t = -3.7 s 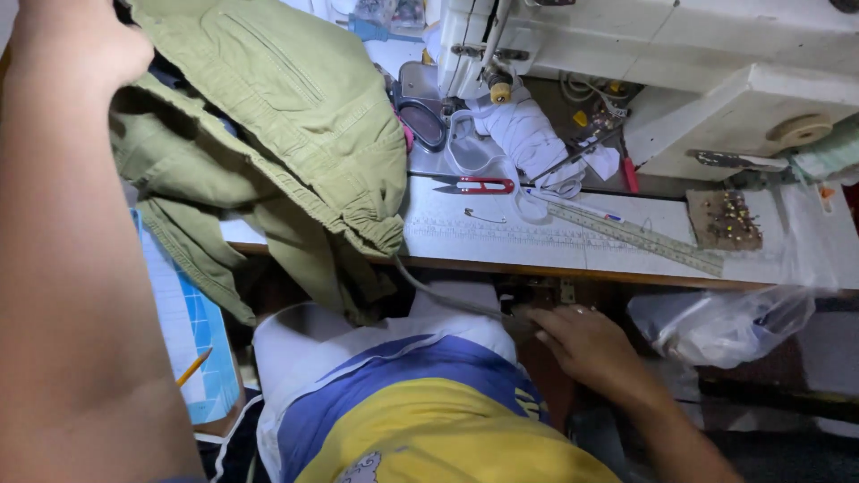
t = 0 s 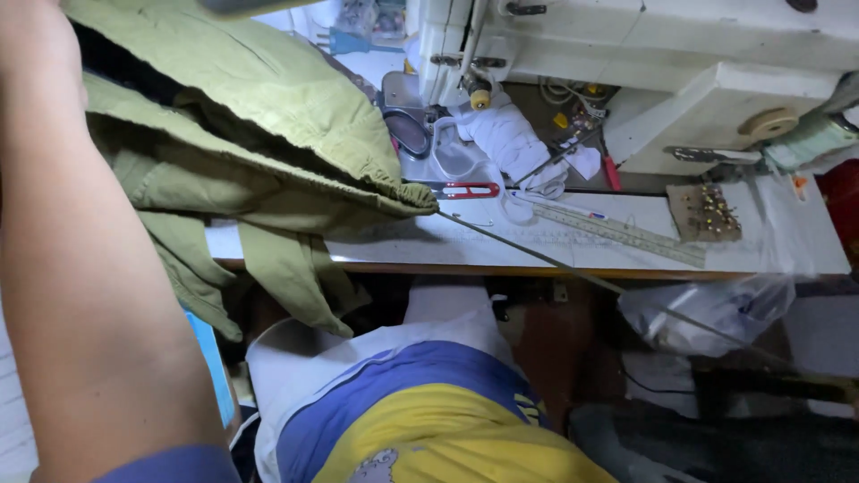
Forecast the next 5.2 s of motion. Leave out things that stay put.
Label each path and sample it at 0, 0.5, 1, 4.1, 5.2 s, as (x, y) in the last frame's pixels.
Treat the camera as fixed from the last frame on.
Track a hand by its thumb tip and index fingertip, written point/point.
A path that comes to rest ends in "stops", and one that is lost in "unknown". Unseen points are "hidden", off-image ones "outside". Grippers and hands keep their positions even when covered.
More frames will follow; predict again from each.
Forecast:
olive green pants: hidden hidden (245, 155) (267, 155) (292, 185)
olive drawstring: hidden hidden (502, 327) (576, 95) (552, 152)
safety pin: (471, 221) (471, 221) (471, 221) (471, 221) (465, 267)

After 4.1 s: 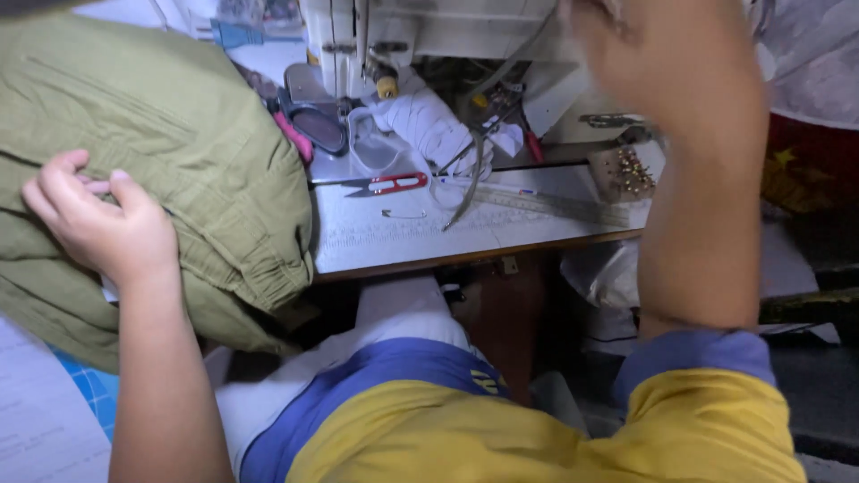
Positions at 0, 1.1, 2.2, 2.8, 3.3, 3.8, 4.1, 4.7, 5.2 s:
olive green pants: (154, 188) (178, 229) stops
olive drawstring: (497, 78) (448, 148) stops
safety pin: (403, 215) (411, 268) (377, 288) (371, 308) (369, 294) (369, 303) (374, 301) (400, 293) (412, 294)
left hand: (117, 188)/(87, 166) (360, 326)/(357, 318) (384, 311)/(391, 309) (391, 328)/(381, 304) (388, 326)/(375, 302) (376, 324)/(372, 312) (389, 328)/(380, 295) (389, 331)/(380, 299) (381, 336)/(383, 333)
right hand: (568, 53)/(561, 53) (424, 275)/(426, 277) (400, 307)/(395, 291) (398, 320)/(395, 307) (395, 309)/(390, 295) (388, 320)/(382, 309) (387, 320)/(387, 313) (400, 311)/(398, 304) (414, 311)/(408, 317)

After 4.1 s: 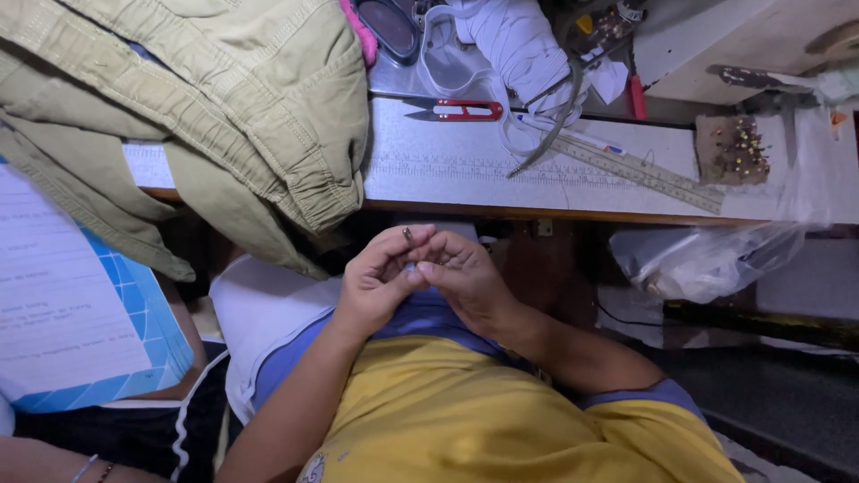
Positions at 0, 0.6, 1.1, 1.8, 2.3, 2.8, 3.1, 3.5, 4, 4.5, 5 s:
safety pin: (409, 239) (440, 235) (453, 239) hidden hidden hidden hidden (429, 254) (403, 264) (395, 258) (396, 263)
white elastic strip: (411, 268) (416, 268) (421, 267) (453, 271) (469, 262) (394, 244) (364, 263) (362, 241) (384, 272) (399, 266) (399, 273)
left hand: (421, 272)/(417, 234) (420, 274)/(414, 237) (406, 275)/(407, 273) (363, 320)/(378, 314) (275, 304)/(274, 301) (353, 247)/(367, 258) (343, 239)/(358, 221) (353, 248)/(368, 246) (374, 271)/(384, 272) (394, 274)/(391, 240) (400, 272)/(408, 253)
right hand: (418, 262)/(419, 254) (436, 255)/(434, 247) (451, 258)/(443, 263) (585, 219)/(576, 225) (589, 182)/(602, 177) (433, 311)/(420, 307) (407, 318)/(399, 323) (436, 255)/(422, 260) (425, 264)/(411, 263) (419, 278)/(409, 267) (414, 276)/(411, 271)

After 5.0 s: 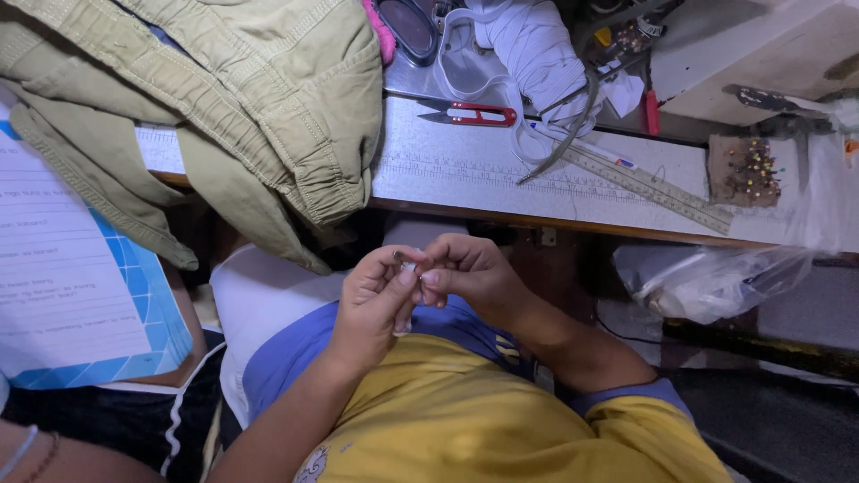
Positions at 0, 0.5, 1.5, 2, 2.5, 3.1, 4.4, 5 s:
safety pin: (405, 262) (415, 265) (423, 346) (438, 425) (458, 467) hidden hidden (473, 376)
white elastic strip: (408, 271) (416, 270) (393, 356) (455, 447) (462, 474) (453, 475) hidden (390, 402)
left hand: (410, 271)/(418, 252) (414, 274)/(415, 262) (405, 356)/(405, 344) (448, 446)/(452, 459) (452, 463)/outside (446, 473)/outside (441, 435)/(455, 427) (408, 406)/(395, 401)
right hand: (423, 275)/(420, 271) (425, 268)/(420, 255) (438, 362)/(422, 319) (473, 456)/(465, 440) outside/(468, 481) outside/(464, 471) (454, 428)/(427, 408) (481, 388)/(460, 390)

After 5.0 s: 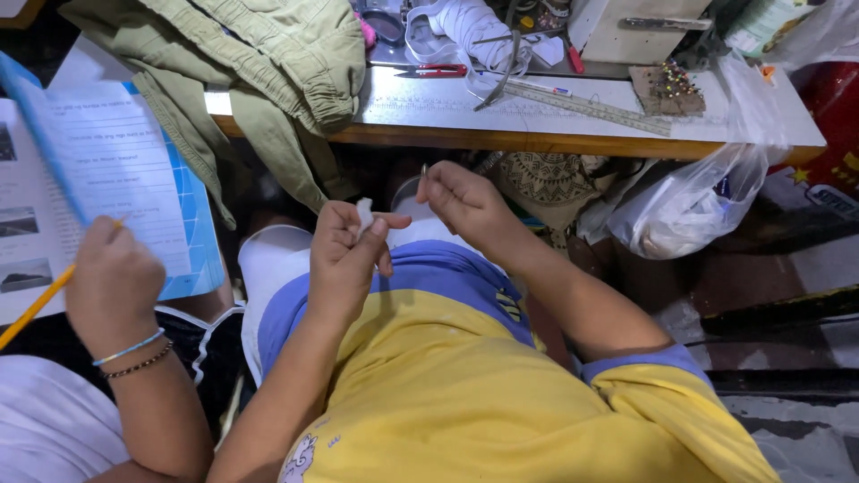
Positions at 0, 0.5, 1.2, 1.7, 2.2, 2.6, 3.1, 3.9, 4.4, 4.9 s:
safety pin: (424, 172) (402, 189) (402, 195) (402, 197) (391, 201) (393, 200) (402, 183) (397, 182) (396, 176) (362, 168)
white elastic strip: (365, 217) (373, 230) (386, 215) (392, 215) (386, 213) (394, 211) (411, 210) (411, 200) (407, 191) (376, 183)
left hand: (380, 221)/(370, 219) (392, 236)/(394, 228) (379, 225)/(385, 217) (384, 228)/(385, 225) (374, 225)/(375, 218) (390, 230)/(398, 224) (407, 238)/(403, 203) (429, 257)/(405, 196) (424, 248)/(400, 187) (366, 171)/(367, 175)
right hand: (431, 177)/(419, 196) (416, 188)/(397, 191) (424, 202)/(410, 186) (421, 204)/(403, 184) (404, 222)/(387, 194) (410, 212)/(387, 194) (417, 189)/(393, 169) (417, 192)/(389, 156) (412, 190)/(388, 159) (383, 188)/(365, 154)

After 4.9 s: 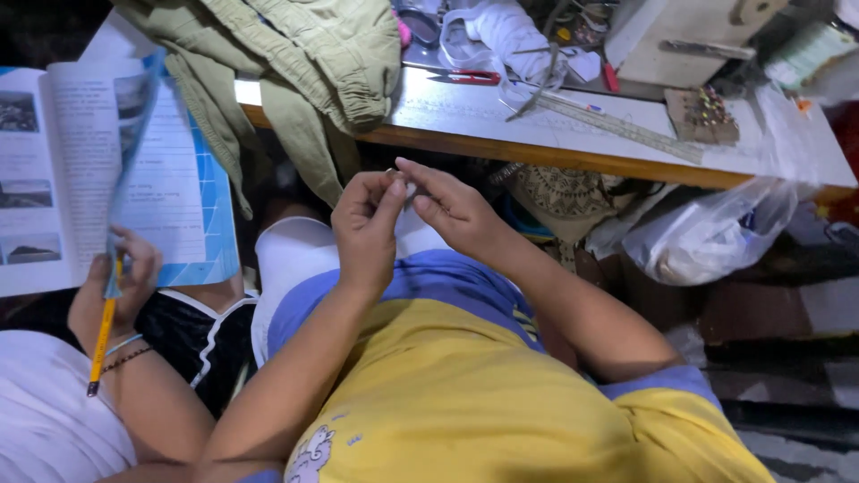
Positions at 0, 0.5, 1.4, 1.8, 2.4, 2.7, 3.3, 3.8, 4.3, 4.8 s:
olive green pants: (282, 67) (282, 67) (280, 31) (287, 39) (296, 34) (279, 31) (310, 80) (301, 55) (308, 29) (313, 54)
safety pin: (397, 176) (337, 100) (372, 22) outside (353, 71) (445, 75) (430, 81) (429, 70) (301, 10) outside
white elastic strip: (409, 192) (351, 118) (391, 99) (413, 93) (367, 76) (457, 65) (436, 124) (436, 125) (360, 72) (399, 54)
left hand: (401, 180)/(401, 183) (335, 95)/(330, 98) outside outside outside outside outside outside outside outside
right hand: (416, 198)/(401, 162) (344, 127)/(345, 116) (402, 23)/(384, 18) (423, 3)/(414, 7) (387, 55)/(374, 65) (448, 53)/(442, 69) (445, 75)/(437, 81) (445, 64)/(438, 74) (314, 3)/(319, 10) outside

